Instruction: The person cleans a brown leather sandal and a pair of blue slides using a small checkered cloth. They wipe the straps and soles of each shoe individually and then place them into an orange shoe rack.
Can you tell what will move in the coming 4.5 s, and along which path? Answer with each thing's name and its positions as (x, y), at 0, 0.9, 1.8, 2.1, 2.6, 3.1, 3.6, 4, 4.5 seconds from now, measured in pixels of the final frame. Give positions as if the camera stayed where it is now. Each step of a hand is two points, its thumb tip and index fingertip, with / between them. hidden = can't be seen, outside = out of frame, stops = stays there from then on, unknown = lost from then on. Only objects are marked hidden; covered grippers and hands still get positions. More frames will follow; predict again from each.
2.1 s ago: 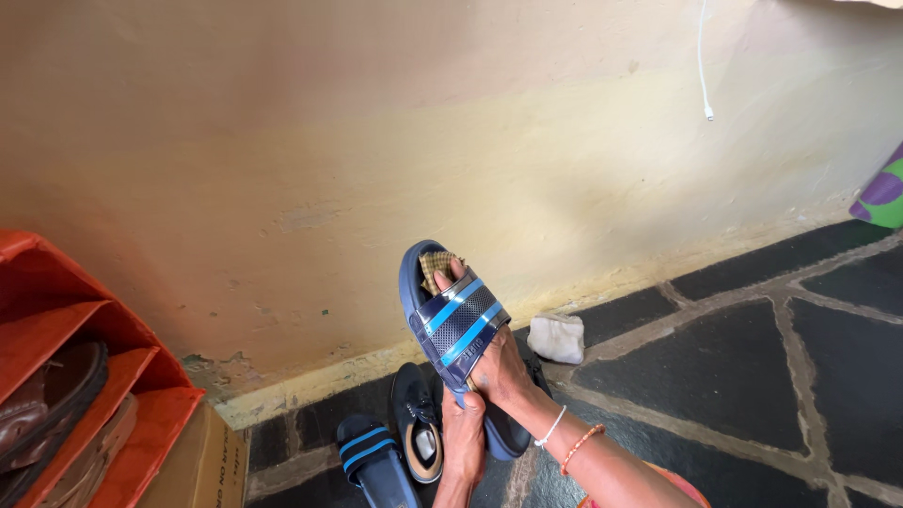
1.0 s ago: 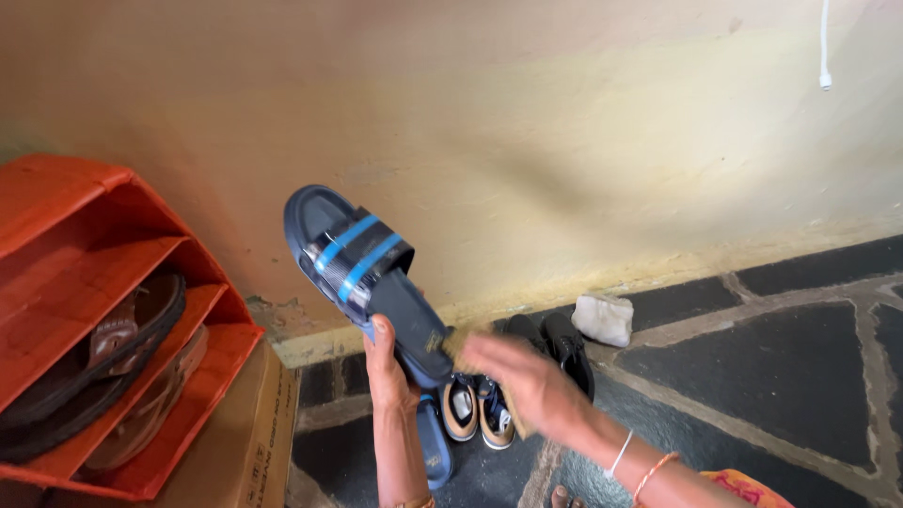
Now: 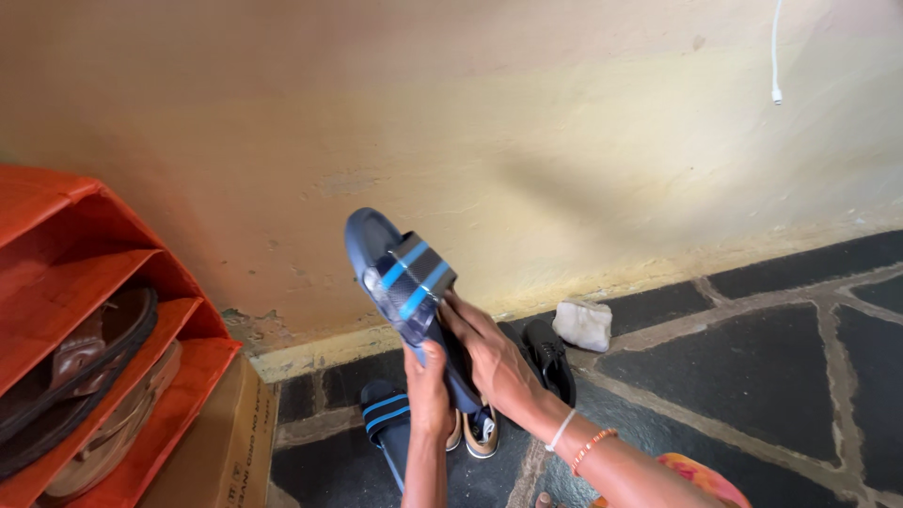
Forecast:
navy slide with blue stripes: (412, 303) (356, 309) (512, 345) (498, 348) (528, 356) (500, 328) (481, 306) (460, 308) (441, 315)
small checkered cloth: (453, 279) (449, 345) (570, 241) (490, 300) (530, 301) (546, 277) (497, 298) (500, 292) (545, 277)
left hand: (427, 342)/(425, 311) (355, 322)/(365, 312) (506, 371)/(476, 300) (474, 365)/(464, 326) (506, 373)/(493, 327) (463, 355)/(460, 327) (453, 337)/(438, 314) (425, 343)/(420, 313) (383, 348)/(374, 323)
right hand: (468, 344)/(447, 304) (468, 369)/(438, 362) (586, 244)/(582, 222) (518, 309)/(496, 302) (538, 281)/(543, 277) (545, 266)/(539, 255) (507, 310)/(473, 290) (525, 296)/(479, 270) (551, 283)/(526, 247)

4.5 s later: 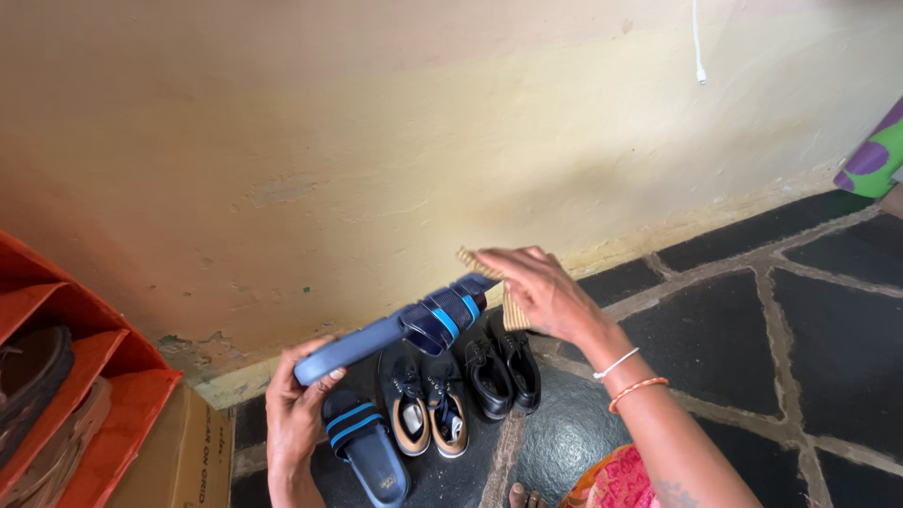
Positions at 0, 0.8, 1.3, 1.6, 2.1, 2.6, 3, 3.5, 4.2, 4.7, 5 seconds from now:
navy slide with blue stripes: (398, 329) (386, 343) (388, 348) (401, 325) (415, 332) (345, 339) (409, 345) (335, 345) (305, 353) (418, 332) (422, 335)
small checkered cloth: (497, 279) (405, 306) (406, 341) (422, 387) (377, 280) (365, 369) (363, 266) (371, 377) (362, 370) (383, 272) (385, 277)
left hand: (340, 371)/(328, 346) (363, 348)/(362, 332) (357, 357)/(395, 331) (364, 359)/(416, 335) (401, 360)/(420, 333) (307, 361)/(364, 336) (407, 360)/(395, 334) (315, 359)/(330, 338) (297, 370)/(292, 350) (410, 356)/(405, 329) (406, 354)/(406, 334)
right hand: (504, 285)/(474, 251) (425, 341)/(412, 302) (407, 351)/(395, 326) (415, 358)/(404, 341) (406, 354)/(400, 331) (390, 398)/(362, 368) (377, 331)/(369, 282) (390, 399)/(363, 375) (393, 405)/(361, 373) (410, 342)/(417, 337) (415, 342)/(409, 338)

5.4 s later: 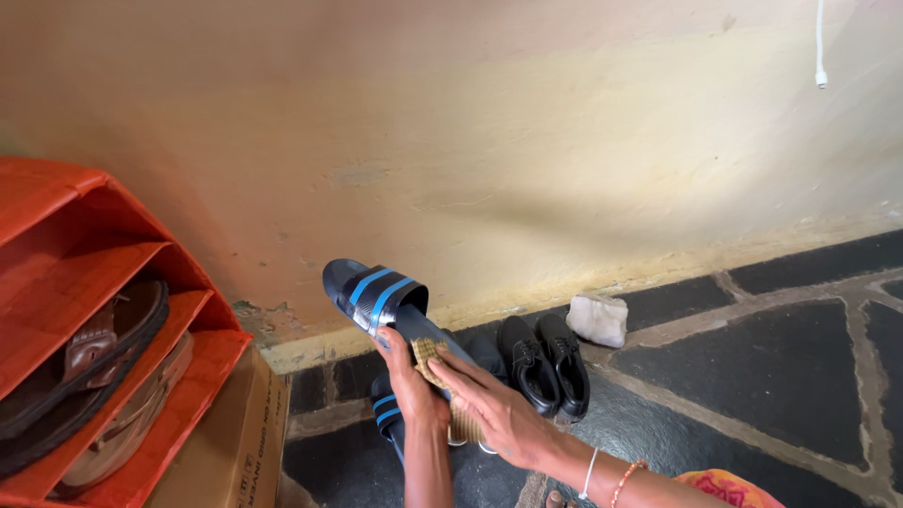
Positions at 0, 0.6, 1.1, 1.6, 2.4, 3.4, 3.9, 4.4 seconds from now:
navy slide with blue stripes: (398, 316) (409, 306) (495, 324) (443, 320) (456, 328) (381, 319) (473, 334) (349, 331)
small checkered cloth: (437, 367) (442, 366) (460, 241) (454, 353) (424, 260) (453, 392) (432, 256) (430, 400)
left hand: (380, 335)/(377, 323) (379, 345)/(418, 321) (510, 365)/(482, 317) (455, 367)/(443, 321) (467, 364)/(449, 326) (362, 340)/(378, 316) (461, 365)/(450, 333) (308, 354)/(353, 320)
right hand: (458, 399)/(432, 359) (450, 378)/(428, 349) (458, 296)/(463, 233) (447, 346)/(448, 335) (443, 352)/(446, 336) (482, 400)/(431, 365) (437, 313)/(431, 261) (443, 403)/(402, 385)

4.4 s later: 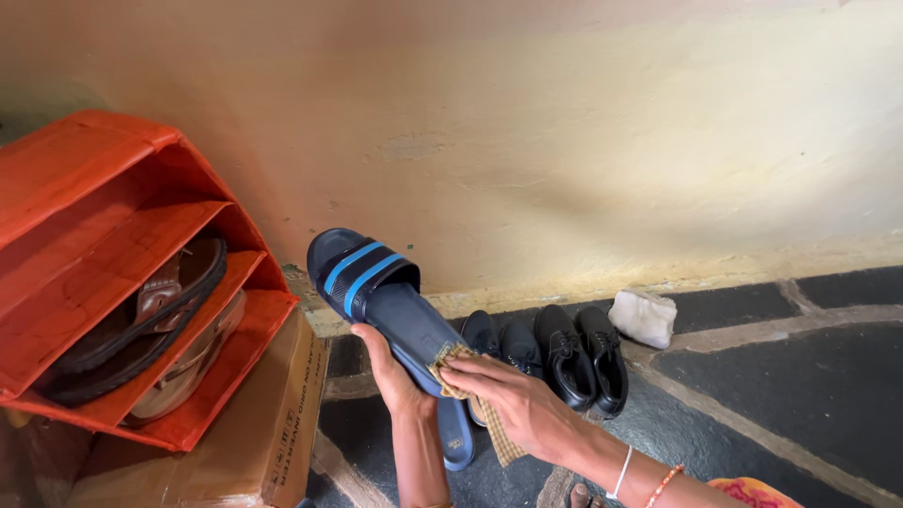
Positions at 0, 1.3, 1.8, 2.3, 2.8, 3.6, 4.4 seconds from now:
navy slide with blue stripes: (389, 308) (403, 333) (165, 312) (43, 331) (84, 291) stops
small checkered cloth: (468, 384) (485, 315) (550, 330) (537, 365) (541, 378) (575, 331) (576, 349)
left hand: (353, 327)/(397, 297) (411, 317)/(398, 306) (259, 255)/(197, 294) (148, 271)/(133, 304) (142, 284)/(154, 294) (344, 309)/(342, 315) (437, 394)/(421, 407)
right hand: (481, 388)/(442, 367) (515, 350)/(498, 318) (533, 316)/(510, 290) (527, 364)/(497, 336) (531, 378)/(496, 352) (577, 337)/(573, 298) (568, 339)/(570, 317)

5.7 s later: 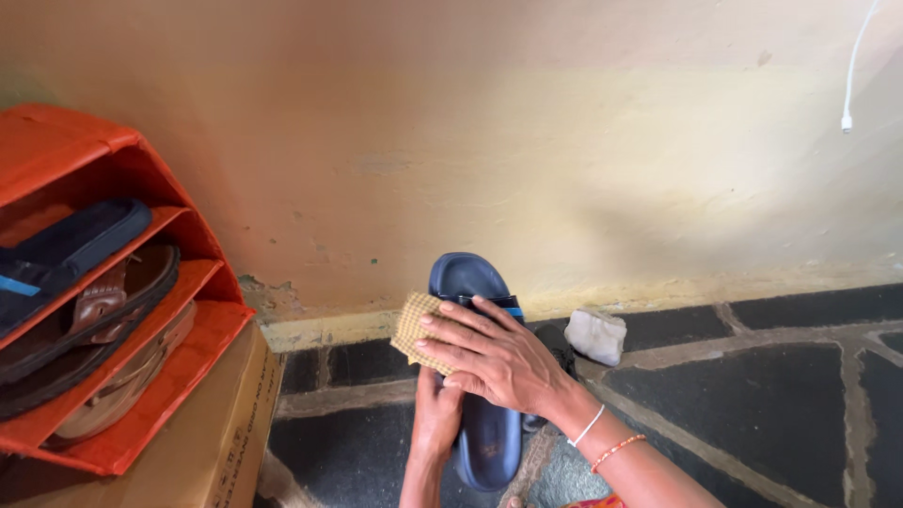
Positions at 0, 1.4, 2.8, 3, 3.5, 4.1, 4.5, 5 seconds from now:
navy slide with blue stripes: (478, 371) (481, 373) (475, 382) (493, 400) (479, 390) (411, 344) (493, 361) (452, 385)
small checkered cloth: (423, 332) (470, 294) (499, 328) (493, 309) (486, 290) (440, 365) (467, 286) (432, 319)
left hand: (464, 365)/(452, 339) (471, 407)/(458, 345) (452, 386)/(445, 330) (474, 397)/(469, 339) (457, 376)/(426, 331) (404, 370)/(386, 337) (439, 385)/(483, 352) (432, 388)/(448, 359)
right hand: (447, 385)/(421, 342) (525, 318)/(486, 288) (530, 344)/(515, 344) (529, 328)/(500, 324) (525, 317)/(497, 294) (465, 412)/(447, 377) (476, 367)/(487, 389) (456, 393)/(462, 393)

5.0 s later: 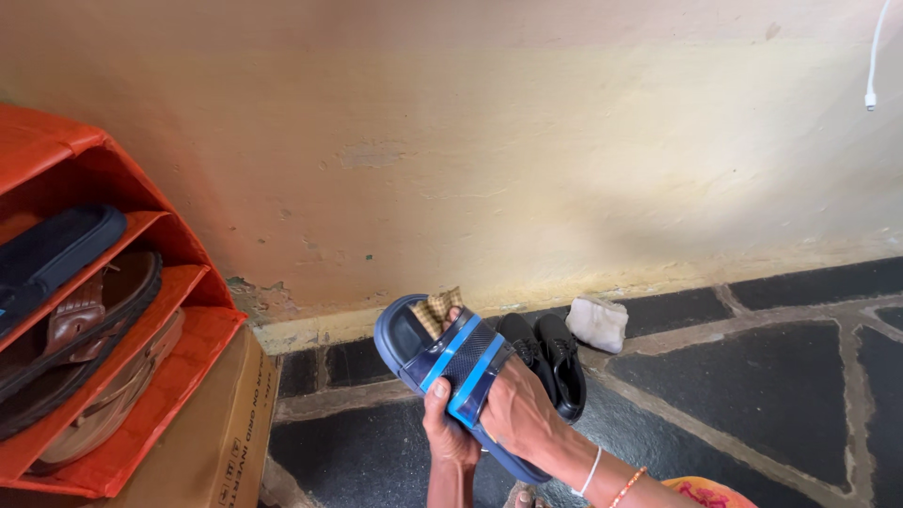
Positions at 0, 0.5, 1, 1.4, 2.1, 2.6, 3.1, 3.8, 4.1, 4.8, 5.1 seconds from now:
navy slide with blue stripes: (463, 381) (481, 381) (409, 335) (473, 345) (418, 342) (445, 347) (398, 325) (406, 345) (411, 348) (506, 367) (504, 364)
small checkered cloth: (439, 310) (435, 300) (426, 351) (444, 276) (434, 357) (427, 360) (419, 362) (464, 350) (449, 368) (525, 245) (480, 307)
left hand: (440, 382)/(454, 350) (451, 386)/(475, 354) (382, 372)/(448, 325) (455, 377)/(493, 353) (382, 368)/(445, 321) (422, 371)/(460, 346) (401, 360)/(411, 334) (389, 357)/(410, 338) (394, 353)/(393, 334) (496, 363)/(480, 329) (490, 372)/(465, 322)
right hand: (466, 388)/(472, 387) (450, 372)/(454, 303) (461, 397)/(435, 369) (478, 355)/(478, 353) (470, 398)/(439, 368) (461, 355)/(449, 341) (461, 392)/(429, 363) (488, 363)/(465, 334) (472, 406)/(456, 365) (538, 263)/(528, 231) (501, 333)/(479, 318)

